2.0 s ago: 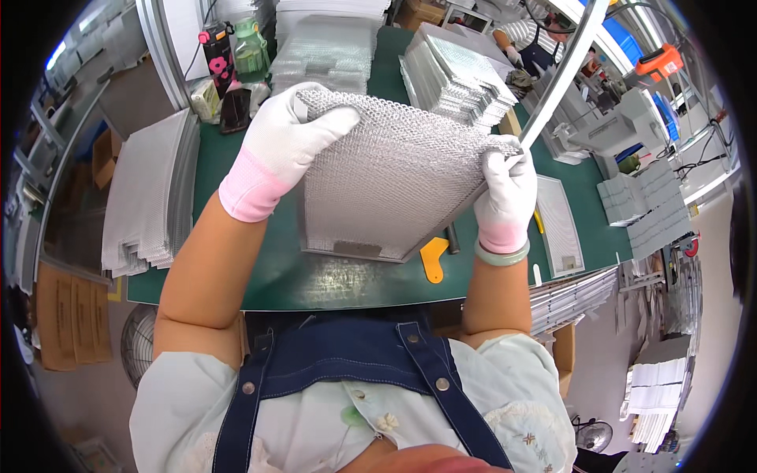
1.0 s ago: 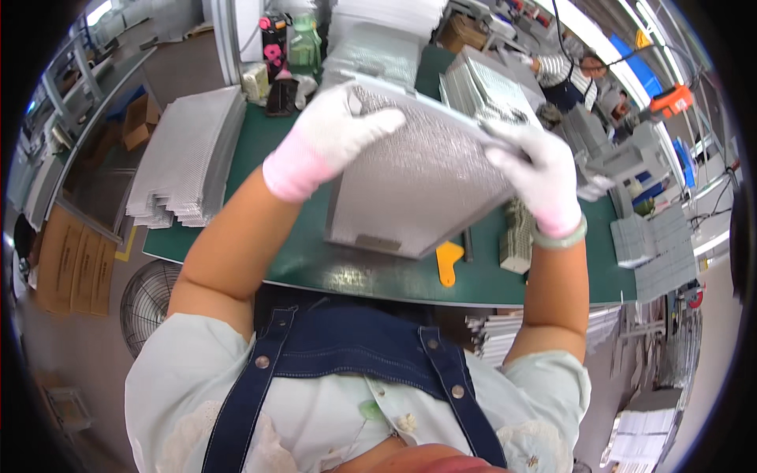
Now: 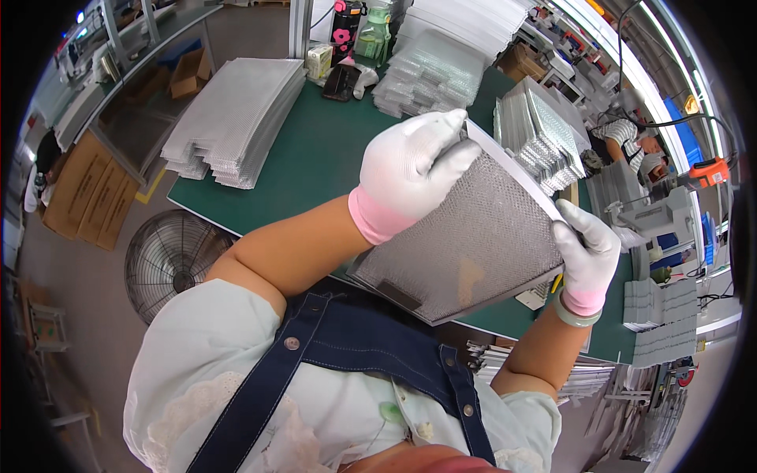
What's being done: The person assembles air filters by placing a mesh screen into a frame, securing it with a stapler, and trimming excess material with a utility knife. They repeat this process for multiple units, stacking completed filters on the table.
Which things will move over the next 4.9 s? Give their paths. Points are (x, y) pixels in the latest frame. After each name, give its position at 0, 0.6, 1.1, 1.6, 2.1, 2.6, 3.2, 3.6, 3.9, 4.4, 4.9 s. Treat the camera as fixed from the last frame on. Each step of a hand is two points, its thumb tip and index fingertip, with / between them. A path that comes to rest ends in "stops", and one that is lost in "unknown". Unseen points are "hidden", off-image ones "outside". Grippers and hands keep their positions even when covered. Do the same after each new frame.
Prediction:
framed metal mesh filter: (464, 234) (449, 245) (445, 266) (443, 273) (455, 269) (447, 180) (462, 183) (464, 185) (463, 184) (459, 179) (479, 186)
small mallet with black handle: (498, 264) (498, 264) (498, 264) (498, 264) (498, 264) (498, 264) (519, 237) (611, 284) (540, 277) (512, 269) (512, 269)
orange power screwdriver with grey feeder: (672, 215) (672, 215) (672, 215) (672, 215) (672, 215) (672, 215) (672, 215) (672, 215) (672, 215) (672, 215) (634, 189)
left hand: (470, 153)/(468, 116) (456, 174)/(461, 138) (439, 214)/(447, 183) (451, 229)/(461, 199) (449, 253)/(450, 208) (483, 281)/(489, 232) (486, 267)/(487, 244) (491, 272)/(493, 242) (492, 273)/(489, 243) (478, 272)/(480, 247) (499, 268)/(513, 246)
right hand: (553, 229)/(560, 203) (533, 233)/(538, 211) (517, 243)/(521, 225) (479, 223)/(491, 216) (487, 227)/(499, 216) (448, 271)/(457, 254) (508, 250)/(515, 246) (593, 294)/(613, 267) (567, 294)/(574, 268) (602, 235)/(604, 227) (695, 190)/(685, 161)

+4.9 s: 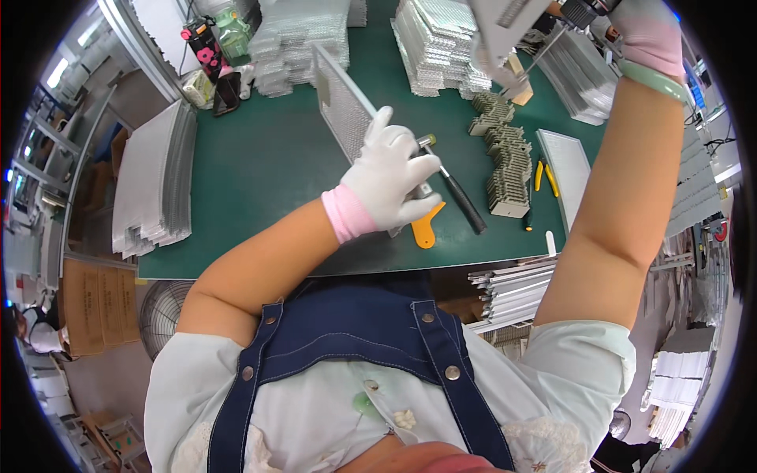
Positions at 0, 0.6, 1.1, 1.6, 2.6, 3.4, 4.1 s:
framed metal mesh filter: (357, 124) (362, 130) (359, 129) (360, 128) (357, 128) (310, 197) (422, 317)
orange power screwdriver with grey feeder: (532, 18) (513, 109) (510, 106) (466, 91) (484, 97) (534, 108) (455, 163)
left hand: (429, 200)/(432, 168) (441, 198)/(450, 165) (446, 196)/(456, 164) (446, 195)/(454, 158) (430, 191)/(424, 169) (270, 128)/(257, 114) (364, 317)/(376, 308)

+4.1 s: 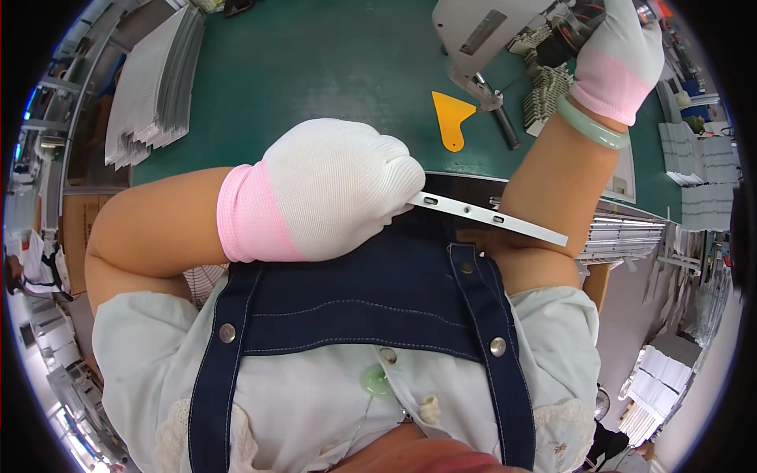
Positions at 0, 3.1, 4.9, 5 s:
framed metal mesh filter: (455, 209) (455, 163) (266, 15) (282, 17)
left hand: (380, 203)/(399, 189) (435, 120)/(421, 105) (137, 121)/(135, 100) (180, 123)/(173, 103)

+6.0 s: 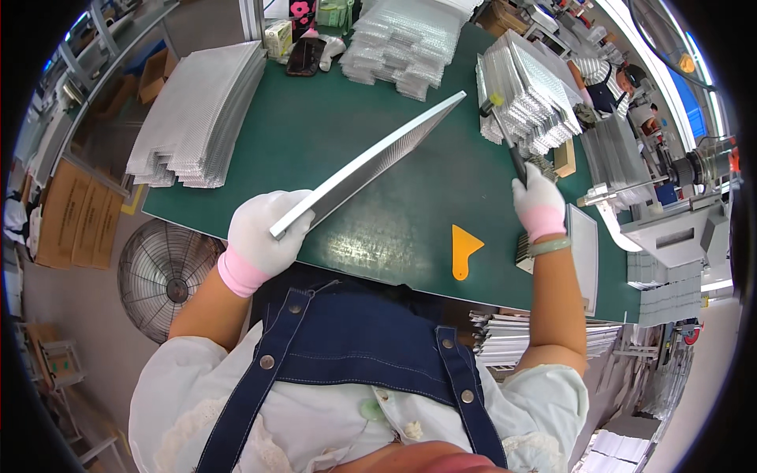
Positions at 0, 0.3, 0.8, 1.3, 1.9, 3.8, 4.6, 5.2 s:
framed metal mesh filter: (367, 166) (390, 203) (393, 202) (557, 250) (583, 263) stops
small mallet with black handle: (511, 148) (482, 190) stops
fine notched mesh sheet: hidden hidden hidden hidden (239, 99) (376, 186) (380, 192) (380, 192)
expanded metal mesh sheet: hidden hidden hidden hidden hidden (413, 31) (421, 6) outside
left hand: (312, 215)/(317, 195) (410, 292)/(426, 244) (356, 219)/(351, 221) (439, 298)/(451, 270) (255, 150)/(251, 118) (262, 110)/(257, 86) outside outside
right hand: (515, 182)/(525, 167) (491, 211)/(498, 200) (468, 280)/(463, 262) (573, 319)/(576, 312) (598, 308)/(602, 311) (407, 257)/(409, 230) (474, 13)/(481, 3) (488, 10)/(491, 4)

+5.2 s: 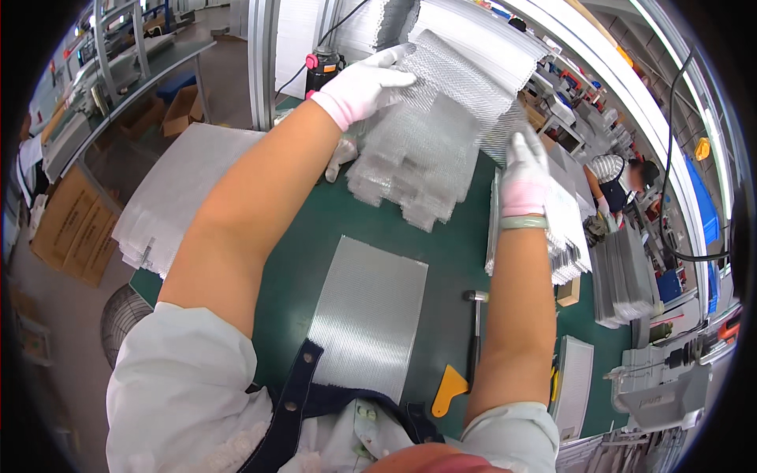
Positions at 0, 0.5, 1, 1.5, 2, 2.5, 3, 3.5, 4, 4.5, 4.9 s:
expanded metal mesh sheet: (464, 89) (545, 114) (396, 328) (365, 340) (366, 330) (367, 333) (368, 324) stops
coarse expanded metal mesh sheet: hidden hidden hidden hidden hidden hidden (555, 211) (553, 188) (572, 185) (527, 273) (384, 384)
left hand: (412, 74)/(413, 58) (422, 171)/(420, 158) (345, 327)/(332, 289) (339, 325)/(316, 302) (336, 321)/(319, 295) (337, 316)/(336, 288) (334, 335)/(332, 293) (336, 339)/(325, 299) (339, 339)/(329, 301) (415, 382)/(428, 292) (337, 371)/(336, 335)
right hand: (519, 135)/(523, 124) (562, 166)/(582, 154) (451, 383)/(461, 367) (392, 378)/(418, 371) (389, 379)/(415, 372) (383, 379)/(406, 353) (532, 237)/(535, 238) (555, 196)/(572, 202) (591, 185)/(608, 201) (537, 307)/(575, 295) (444, 392)/(466, 360)

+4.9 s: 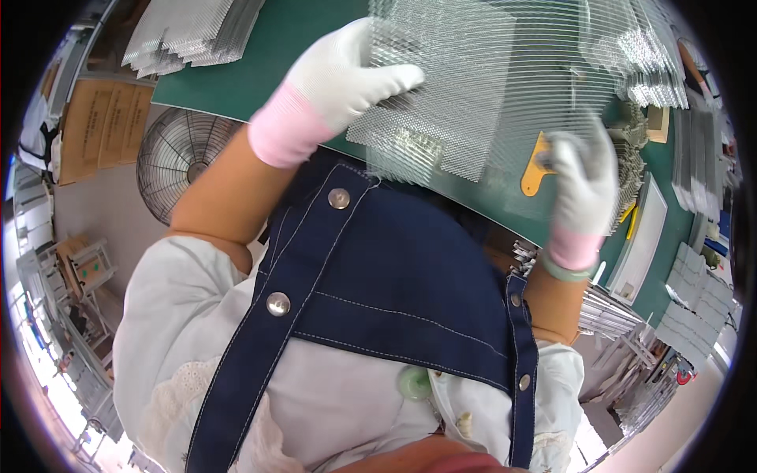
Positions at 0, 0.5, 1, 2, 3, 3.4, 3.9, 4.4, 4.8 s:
coarse expanded metal mesh sheet: (491, 89) (443, 83) (442, 79) (456, 63) (461, 65) (459, 78) (466, 86) (426, 104) (424, 111)
grey plastic latch piece: hidden hidden hidden hidden hidden hidden (601, 226) (568, 220) (408, 191)
left hand: (418, 72)/(414, 37) (406, 76)/(374, 52) (404, 76)/(376, 49) (384, 176)/(397, 140) (378, 169)/(398, 139) (371, 166)/(392, 136) (386, 163)/(407, 135) (371, 186)/(368, 188) (372, 153)/(381, 160)
right hand: (556, 143)/(577, 114) (470, 119)/(514, 111) (465, 119)/(509, 112) (419, 190)/(450, 146) (427, 182)/(448, 144) (435, 175)/(447, 147) (596, 228)/(619, 221) (574, 225)/(573, 224) (418, 203)/(411, 189)

